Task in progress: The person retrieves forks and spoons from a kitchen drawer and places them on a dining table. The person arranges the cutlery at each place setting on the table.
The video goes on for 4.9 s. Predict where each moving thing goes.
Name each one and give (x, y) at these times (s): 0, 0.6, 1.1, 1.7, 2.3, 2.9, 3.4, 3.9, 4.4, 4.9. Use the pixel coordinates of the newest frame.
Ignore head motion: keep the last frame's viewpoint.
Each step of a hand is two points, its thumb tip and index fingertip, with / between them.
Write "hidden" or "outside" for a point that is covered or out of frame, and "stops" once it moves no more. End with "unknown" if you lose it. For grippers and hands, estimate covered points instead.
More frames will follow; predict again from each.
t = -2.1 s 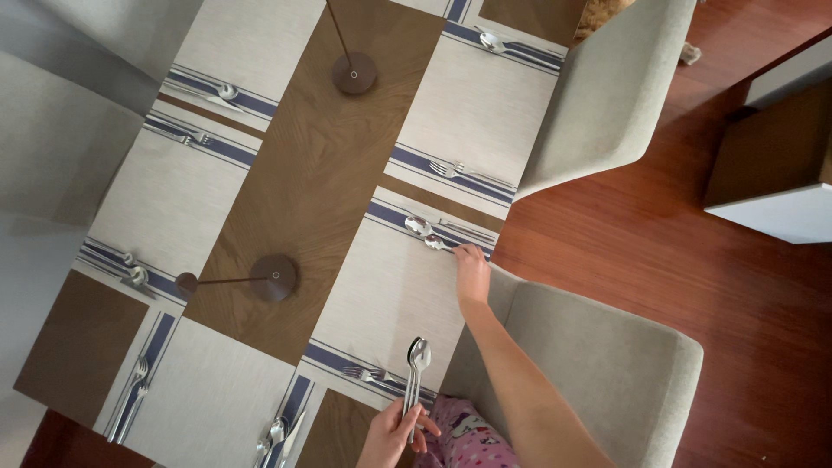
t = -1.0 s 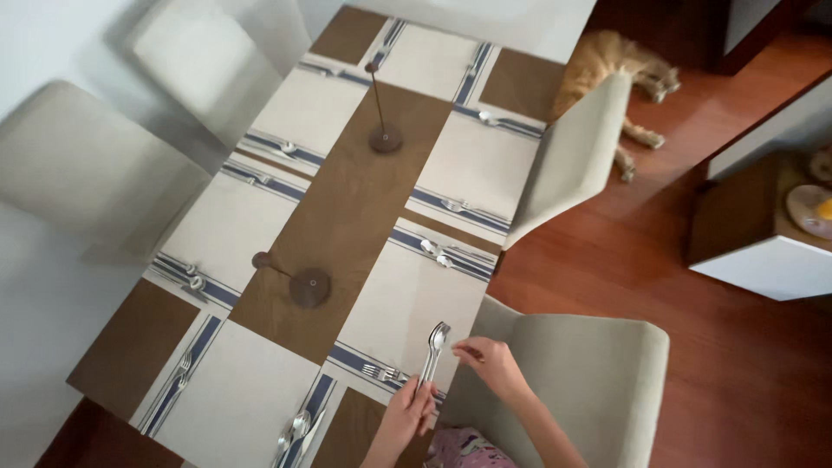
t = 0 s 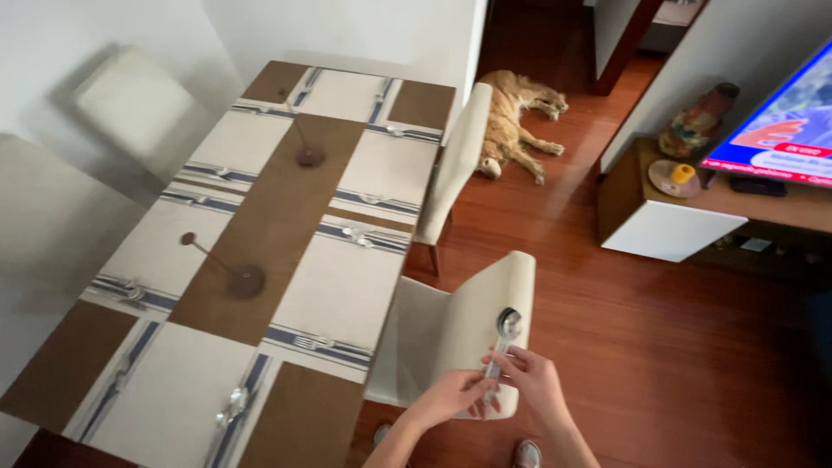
bunch of small silver spoons: (501, 348) (691, 347) (689, 231) (612, 119) (537, 60) (482, 17) (454, 24) (442, 21) (442, 26) (445, 27)
small silver spoon: hidden hidden hidden hidden (524, 68) (428, 147) (421, 162) stops
left hand: (495, 379)/(495, 396) (696, 380)/(689, 393) (691, 255)/(683, 261) (619, 133)/(610, 137) (546, 74)/(537, 73) (443, 147)/(438, 150) (437, 162)/(433, 163) (434, 165)/(430, 162) (438, 157)/(430, 158) (439, 155)/(432, 158)
right hand: (493, 355)/(487, 354) (683, 352)/(670, 348) (682, 235)/(674, 235) (611, 123)/(603, 126) (538, 64)/(529, 64) (482, 20)/(476, 24) (455, 27)/(450, 33) (443, 23)/(439, 29) (444, 29)/(439, 34) (448, 29)/(442, 33)

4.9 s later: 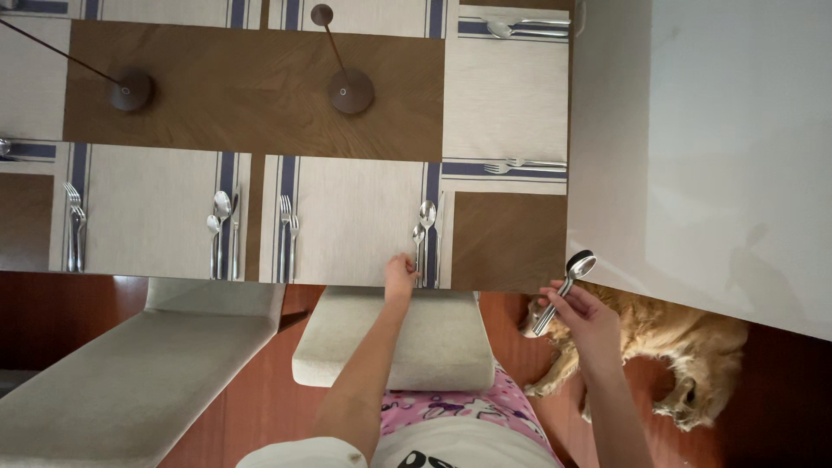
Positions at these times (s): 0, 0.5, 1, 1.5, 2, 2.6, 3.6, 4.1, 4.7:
bunch of small silver spoons: (564, 289) (562, 293) (555, 288) (594, 244) hidden hidden hidden hidden hidden
small silver spoon: hidden hidden hidden hidden (616, 235) (592, 86) (529, 49) stops
small silver spoon: hidden hidden hidden hidden (581, 242) (548, 166) (561, 68) (565, 62) (560, 68)
left hand: (421, 277)/(411, 269) (420, 275)/(412, 267) (442, 252)/(440, 256) (605, 278)/(597, 275) (605, 268)/(598, 265) (575, 183)/(574, 186) (592, 80)/(588, 81) (595, 74)/(591, 75) (591, 79)/(584, 80)
right hand: (552, 297)/(554, 281) (550, 300)/(552, 284) (541, 295)/(547, 277) (588, 255)/(581, 241) (626, 253)/(613, 229) (605, 90)/(601, 86) (539, 43)/(533, 43) (556, 67)/(534, 45) (551, 63)/(537, 46)

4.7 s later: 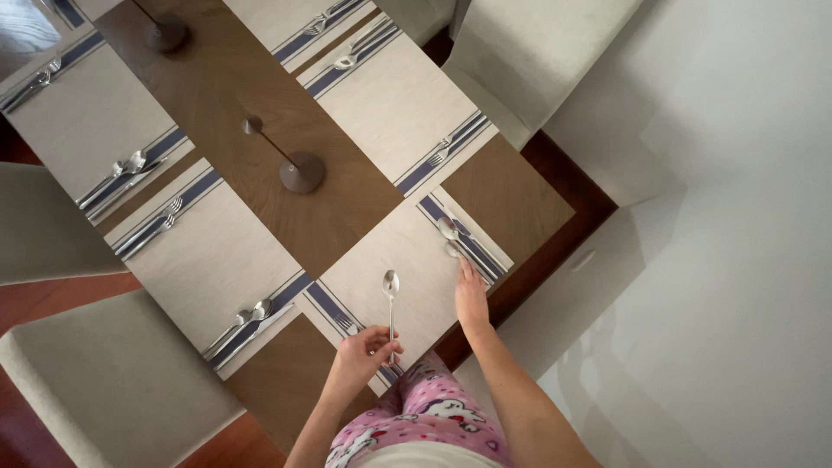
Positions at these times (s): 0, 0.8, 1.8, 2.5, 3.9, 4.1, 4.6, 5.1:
small silver spoon: (391, 312) (385, 313) (420, 184) (437, 113) (381, 48) stops
left hand: (399, 344)/(400, 339) (392, 343)/(393, 340) (436, 221)/(433, 216) (387, 207)/(363, 161) (387, 207)/(360, 154) (388, 205)/(360, 151) (388, 205)/(361, 150) (389, 212)/(373, 178)
right hand: (461, 287)/(462, 265) (462, 283)/(463, 257) (418, 210)/(420, 195) (441, 115)/(440, 112) (384, 67)/(378, 49) (386, 67)/(379, 49) (402, 86)/(406, 66) (451, 205)/(447, 192)

